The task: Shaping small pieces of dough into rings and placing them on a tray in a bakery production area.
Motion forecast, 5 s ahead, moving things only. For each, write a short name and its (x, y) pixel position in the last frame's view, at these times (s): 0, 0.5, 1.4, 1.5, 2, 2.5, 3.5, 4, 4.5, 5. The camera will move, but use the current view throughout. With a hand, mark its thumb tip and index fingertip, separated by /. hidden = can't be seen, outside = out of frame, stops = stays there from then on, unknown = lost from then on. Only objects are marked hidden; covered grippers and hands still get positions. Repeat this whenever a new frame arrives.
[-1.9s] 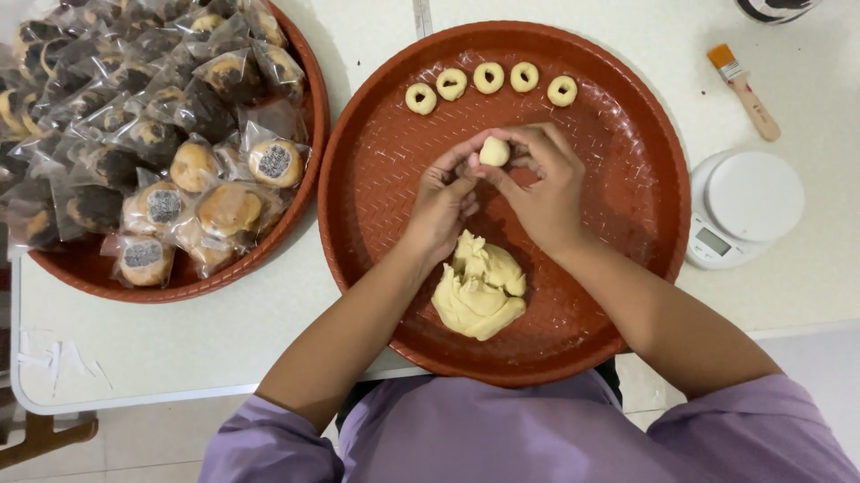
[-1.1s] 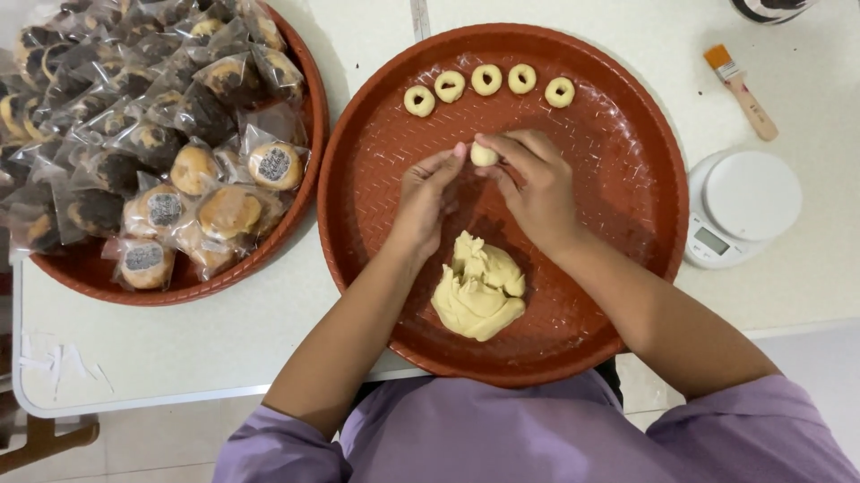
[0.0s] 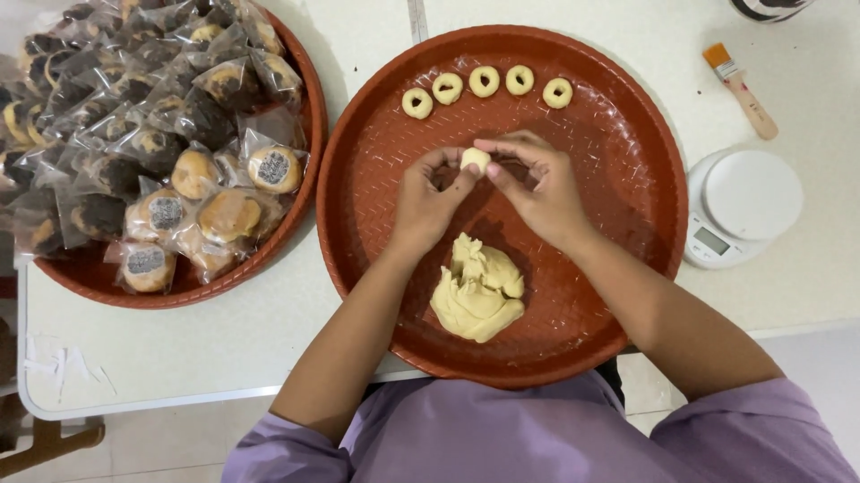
small piece of pale yellow dough: (474, 161) (462, 166) (455, 154) (460, 158) (474, 160) (481, 161) (490, 146) (477, 156) (487, 167) (471, 165)
left hand: (477, 167)/(473, 157) (470, 172)/(476, 167) (453, 158)/(465, 154) (461, 162)/(469, 156) (475, 167)/(475, 165) (478, 174)/(480, 174) (453, 165)/(470, 149) (467, 153)/(476, 153) (461, 147)/(473, 168) (462, 157)/(474, 173)
right hand: (485, 168)/(479, 146) (477, 174)/(477, 145) (495, 157)/(489, 139) (484, 164)/(481, 143) (480, 163)/(473, 162) (482, 157)/(470, 164) (498, 148)/(494, 132) (487, 156)/(487, 132) (484, 172)/(475, 155) (479, 169)/(475, 127)

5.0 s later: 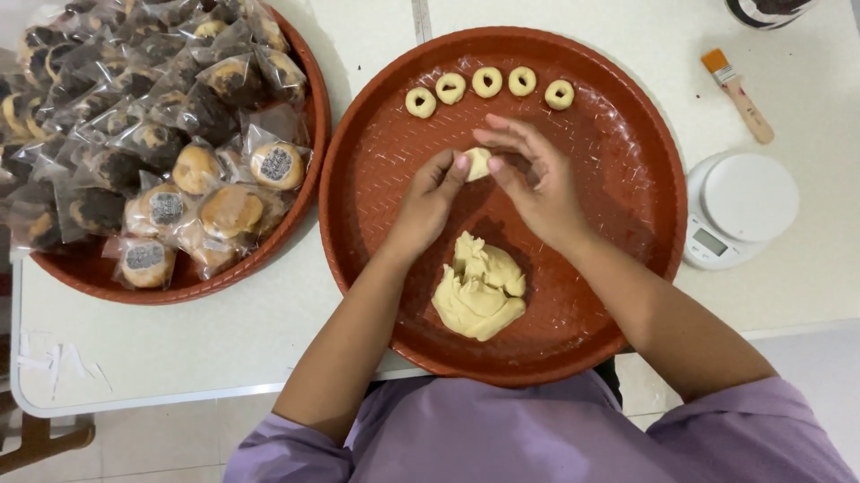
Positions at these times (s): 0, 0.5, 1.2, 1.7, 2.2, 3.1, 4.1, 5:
small piece of pale yellow dough: (476, 164) (482, 168) (462, 169) (468, 179) (442, 152) (488, 154) (488, 159) (478, 160)
left hand: (467, 155)/(479, 172) (493, 174)/(487, 175) (485, 166)/(484, 153) (482, 175)/(489, 177) (426, 141)/(450, 142) (491, 177)/(474, 162) (474, 159)/(479, 189) (467, 157)/(480, 178)
right hand: (484, 168)/(480, 126) (491, 175)/(475, 139) (484, 171)/(478, 154) (487, 166)/(485, 175) (484, 238)/(477, 232) (488, 160)/(495, 134) (480, 180)/(482, 139) (482, 174)/(470, 150)

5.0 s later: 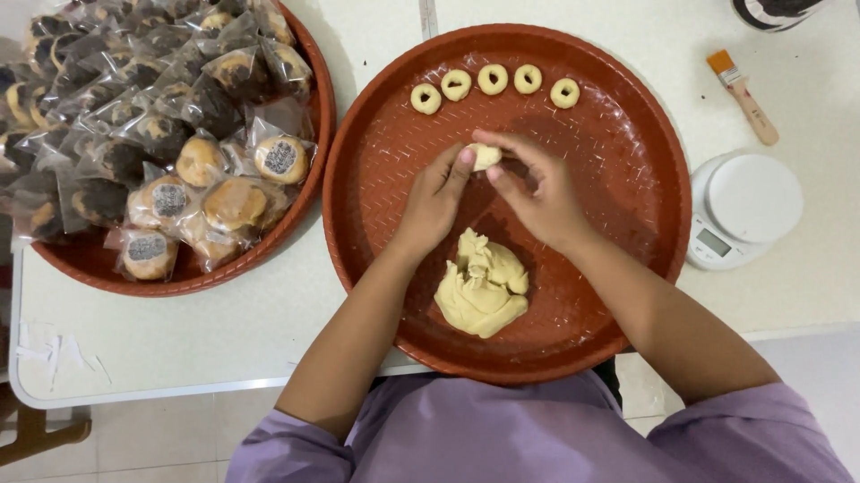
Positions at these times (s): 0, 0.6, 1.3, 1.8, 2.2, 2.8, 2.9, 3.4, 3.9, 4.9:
small piece of pale yellow dough: (484, 156) (484, 146) (495, 166) (485, 156) (499, 172) (497, 155) (497, 158) (493, 163) (499, 179) (495, 158)
left hand: (472, 152)/(485, 173) (480, 153)/(485, 169) (466, 153)/(462, 201) (480, 158)/(477, 169) (490, 164)/(488, 182) (489, 156)/(491, 173) (491, 164)/(489, 178) (494, 177)/(479, 162) (489, 183)/(490, 178) (487, 159)/(490, 171)
right hand: (487, 169)/(476, 145) (497, 156)/(502, 115) (498, 170)/(487, 154) (489, 162)/(484, 133) (508, 152)/(504, 146) (490, 167)/(491, 134) (495, 165)/(490, 140) (505, 167)/(487, 147) (498, 158)/(495, 159) (508, 150)/(501, 132)

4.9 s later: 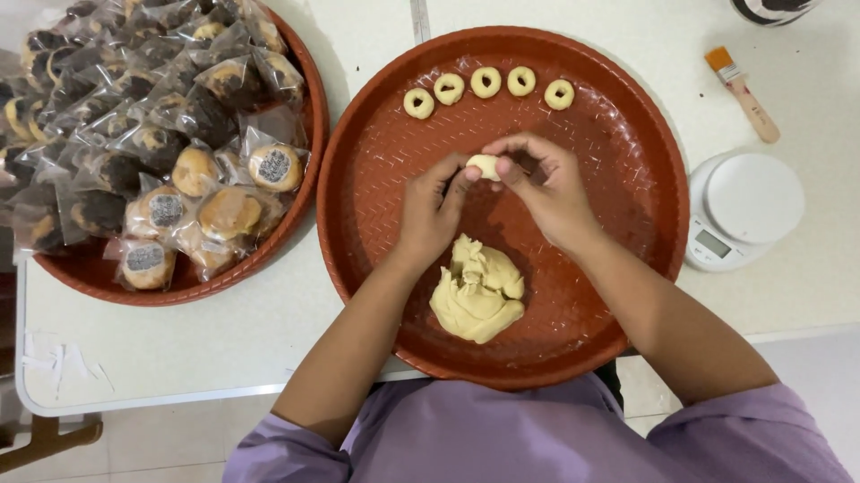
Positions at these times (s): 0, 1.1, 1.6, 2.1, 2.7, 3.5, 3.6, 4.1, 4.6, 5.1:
left hand: (477, 168)/(481, 180) (477, 165)/(491, 157) (466, 169)/(484, 194) (478, 168)/(474, 184) (458, 164)/(468, 174) (492, 193)/(476, 182) (489, 190)/(473, 178) (483, 192)/(474, 183) (473, 175)/(489, 179) (470, 164)/(480, 159)
right hand: (497, 159)/(491, 140) (472, 185)/(486, 137) (498, 171)/(483, 153) (483, 183)/(474, 141) (498, 155)/(486, 139) (493, 167)/(495, 157) (496, 161)/(494, 150) (477, 181)/(475, 154) (492, 173)/(479, 149) (484, 175)/(483, 142)

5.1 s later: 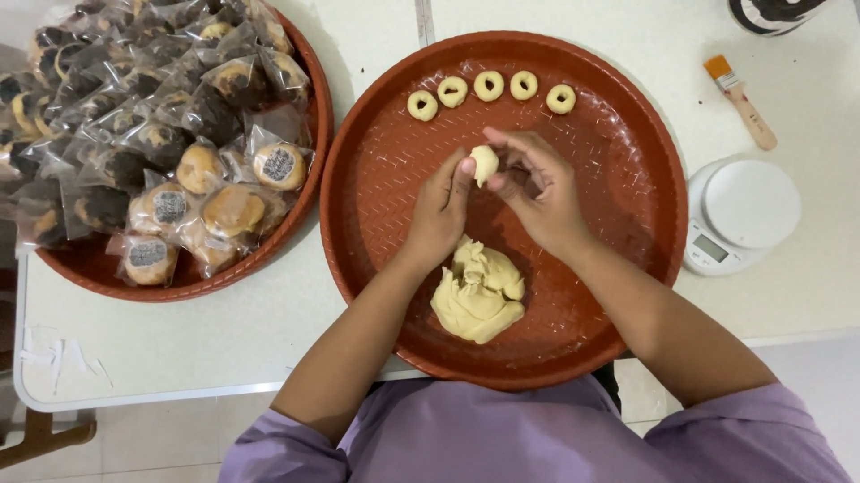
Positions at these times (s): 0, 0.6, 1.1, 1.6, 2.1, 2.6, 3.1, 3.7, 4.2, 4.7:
left hand: (473, 164)/(483, 159) (475, 171)/(476, 176) (488, 184)/(474, 171) (469, 163)/(476, 171) (480, 170)/(480, 174) (472, 160)/(472, 177) (481, 164)/(490, 188) (470, 160)/(489, 177) (471, 162)/(479, 184) (472, 162)/(482, 172)
right hand: (487, 174)/(486, 143) (489, 168)/(481, 150) (494, 163)/(487, 141) (480, 180)/(482, 144) (487, 168)/(478, 151) (478, 181)/(481, 143) (475, 190)/(484, 151) (477, 187)/(483, 149) (481, 180)/(482, 153) (481, 180)/(491, 146)

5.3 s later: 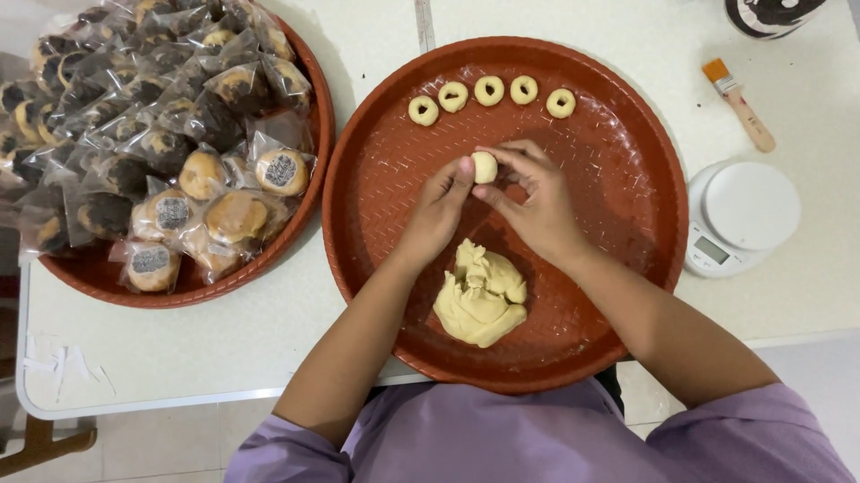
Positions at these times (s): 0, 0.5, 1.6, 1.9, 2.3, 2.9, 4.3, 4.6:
small piece of pale yellow dough: (484, 166) (478, 169) (478, 177) (477, 175) (474, 183) (482, 175) (487, 175) (491, 169)
left hand: (468, 151)/(495, 166) (457, 153)/(481, 185) (466, 159)/(483, 170) (463, 151)/(485, 169) (467, 161)/(476, 180) (463, 161)/(489, 162) (472, 168)/(484, 187) (478, 177)/(478, 178)
right hand: (472, 191)/(483, 146) (470, 188)/(475, 151) (480, 187)/(474, 153) (474, 190)/(479, 159) (471, 195)/(479, 161) (477, 187)/(491, 152) (486, 182)/(489, 149) (491, 175)/(493, 148)

